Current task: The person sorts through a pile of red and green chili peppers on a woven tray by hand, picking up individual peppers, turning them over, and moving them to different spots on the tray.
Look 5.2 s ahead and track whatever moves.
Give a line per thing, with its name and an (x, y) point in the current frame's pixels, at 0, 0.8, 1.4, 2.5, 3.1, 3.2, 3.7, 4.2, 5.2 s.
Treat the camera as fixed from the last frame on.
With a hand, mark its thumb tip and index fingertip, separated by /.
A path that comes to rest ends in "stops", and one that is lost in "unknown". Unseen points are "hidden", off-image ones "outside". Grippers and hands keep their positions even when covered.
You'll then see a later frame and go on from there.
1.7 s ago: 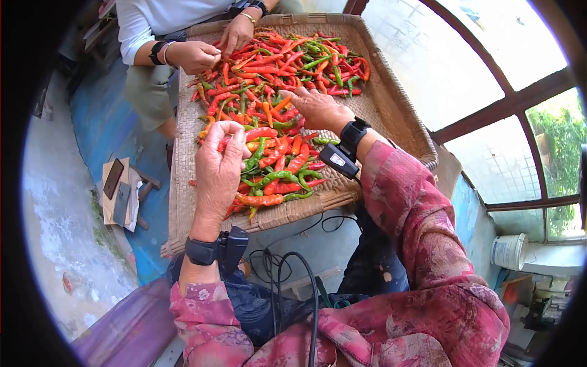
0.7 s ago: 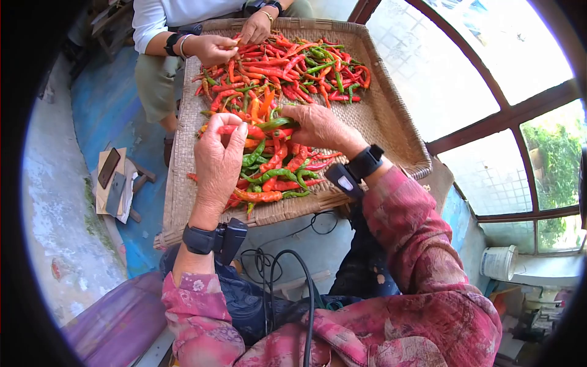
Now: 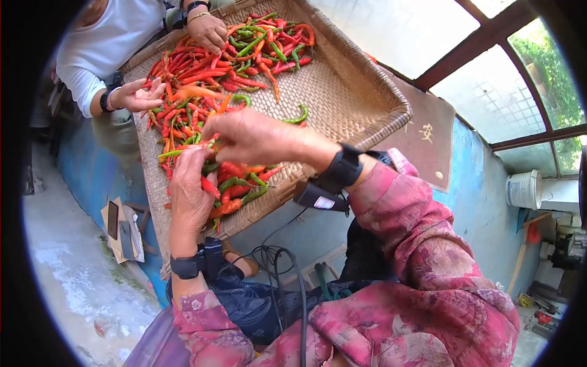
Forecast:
curved green chili pepper: (298, 117) (298, 117) (298, 117) (298, 117) (278, 131) (274, 129) (251, 116) (225, 157) hidden
left hand: (212, 173)/(209, 152) (210, 174)/(212, 154) (209, 175)/(212, 153) (204, 178)/(201, 149) (203, 182)/(195, 157) (198, 178)/(192, 158) (190, 168)/(177, 146) (220, 171)/(205, 152) (208, 164)/(201, 166)
right hand: (219, 155)/(209, 138) (242, 115)/(238, 100) (238, 128)/(236, 119) (240, 160)/(211, 155) (292, 134)/(288, 128) (292, 138)/(290, 132) (255, 121)/(261, 114) (216, 178)/(216, 158) (239, 68)/(250, 63)

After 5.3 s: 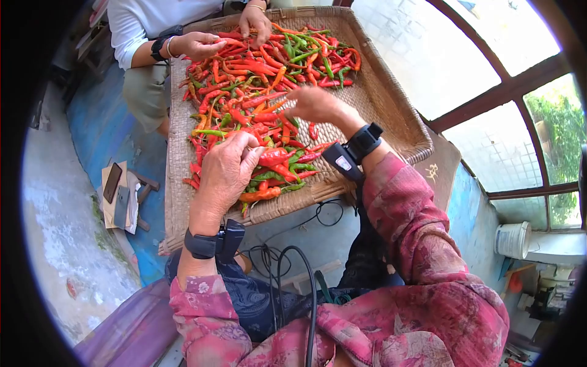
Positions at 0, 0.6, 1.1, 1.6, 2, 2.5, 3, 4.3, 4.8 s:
short dark green chili pepper: (293, 121) (266, 115) (295, 100) hidden hidden hidden hidden hidden hidden
long orange chili pepper: hidden hidden hidden hidden (259, 105) (232, 111) (221, 119) (243, 89) (295, 87)
straight red chili pepper: hidden hidden hidden hidden (274, 105) (277, 110) (254, 117) hidden hidden
left hand: (260, 150)/(252, 147) (245, 130)/(243, 124) (237, 130)/(239, 135) (229, 125)/(232, 130) (224, 124)/(228, 131) (242, 124)/(240, 117) (243, 128)/(242, 111) (221, 121)/(224, 116) (238, 125)/(241, 127)
right hand: (286, 113)/(295, 105) (257, 126)/(256, 120) (289, 90)/(287, 91) (275, 117)/(268, 103) (280, 116)/(283, 110) (273, 113)/(272, 125) (249, 130)/(243, 127) (270, 77)/(267, 87) (237, 116)/(231, 119)

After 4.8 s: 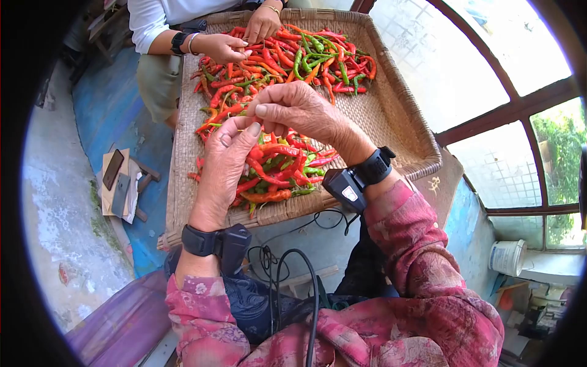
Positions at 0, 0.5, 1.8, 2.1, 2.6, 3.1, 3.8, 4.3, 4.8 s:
bunch of red chili peppers: hidden hidden (246, 129) (259, 139) (256, 143) (252, 143) (251, 137) (253, 139) (253, 147)
yellow-orange chili pepper: hidden hidden (253, 116) (274, 127) (264, 128) (301, 70) (315, 67) stops
left hand: (256, 123)/(257, 125) (248, 120)/(259, 128) (270, 125)/(251, 111) (249, 121)/(249, 116) (252, 124)/(246, 110) (250, 118)/(243, 107) (250, 118)/(241, 112) (246, 120)/(241, 105) (254, 123)/(247, 98)
right hand: (256, 113)/(248, 116) (322, 52)/(329, 44) (273, 151)/(267, 128) (291, 125)/(284, 117) (292, 104)/(289, 94) (310, 71)/(298, 74) (278, 132)/(279, 127) (276, 122)/(268, 109) (252, 137)/(262, 130)

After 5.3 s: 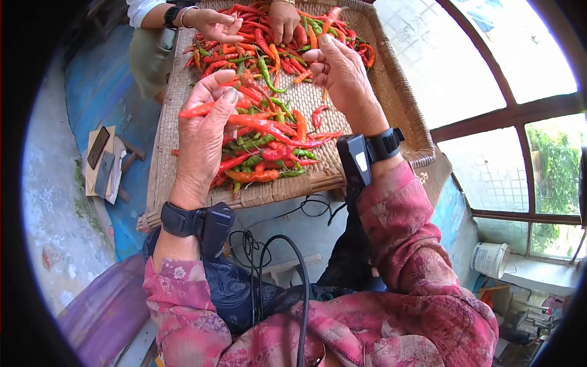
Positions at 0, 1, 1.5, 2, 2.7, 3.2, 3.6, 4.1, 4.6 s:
thin red chili pepper: hidden hidden (259, 71) (301, 45) hidden hidden hidden hidden hidden
slender green chili pepper: (282, 107) (282, 107) (282, 107) (282, 107) (275, 85) (293, 105) hidden hidden hidden
orange-red chili pepper: (301, 126) (301, 126) (301, 126) (301, 126) (301, 126) (301, 126) (301, 126) (289, 96) (274, 101)
left hand: (232, 88)/(230, 74) (229, 91)/(226, 80) (232, 93)/(234, 85) (244, 99)/(246, 92) (249, 101)/(252, 96) (254, 103)/(257, 98) (254, 105)/(258, 98) (255, 107)/(257, 103) (266, 108)/(265, 105)
right hand: (323, 37)/(306, 39) (284, 58)/(290, 54) (282, 86)/(277, 76) (302, 62)/(306, 50) (293, 82)/(292, 79) (308, 89)/(306, 88) (298, 99)/(299, 91) (300, 103)/(297, 85) (268, 137)/(275, 143)

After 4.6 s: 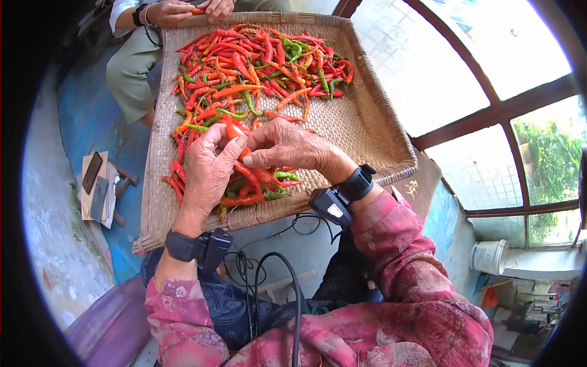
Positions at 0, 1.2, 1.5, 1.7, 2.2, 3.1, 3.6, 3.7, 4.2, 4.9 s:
light green chili pepper: hidden (240, 111) (237, 126) (245, 131) (239, 125) hidden hidden hidden hidden hidden
tapered red chili pepper: hidden (237, 127) (246, 162) (252, 190) (250, 179) hidden hidden hidden hidden hidden
left hand: (245, 136)/(244, 133) (224, 128)/(221, 123) (225, 129)/(220, 114) (242, 142)/(241, 122) (243, 143)/(243, 129) (254, 158)/(258, 150) (249, 157)/(253, 149) (234, 142)/(239, 134) (221, 129)/(217, 122) (235, 129)/(234, 123)
right hand: (248, 163)/(255, 168) (246, 116)/(257, 121) (248, 150)/(248, 144) (254, 174)/(253, 169) (271, 79)/(265, 80) (202, 121)/(206, 95) (227, 130)/(221, 115) (231, 140)/(231, 121) (260, 154)/(244, 147) (253, 139)/(242, 123)

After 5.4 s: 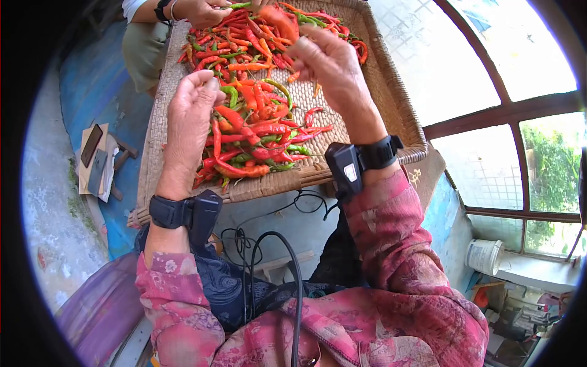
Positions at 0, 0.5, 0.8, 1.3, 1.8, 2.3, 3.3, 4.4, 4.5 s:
long curved orange-red chili pepper: hidden (241, 96) (242, 98) (287, 51) hidden hidden hidden hidden hidden
thick bright red chili pepper: hidden hidden hidden (232, 75) (238, 88) hidden hidden hidden hidden
left hand: (210, 75)/(217, 77) (248, 119)/(240, 88) (246, 111)/(236, 96) (205, 78)/(206, 78) (221, 81)/(221, 83) (230, 90)/(227, 84) (232, 96)/(231, 94) stops
right hand: (298, 39)/(294, 35) (246, 104)/(248, 97) (253, 91)/(253, 85) (328, 32)/(314, 34) (258, 79)/(258, 95) (281, 96)/(281, 82) (282, 96)/(289, 89) (264, 94)/(256, 72) (256, 92)/(249, 69)

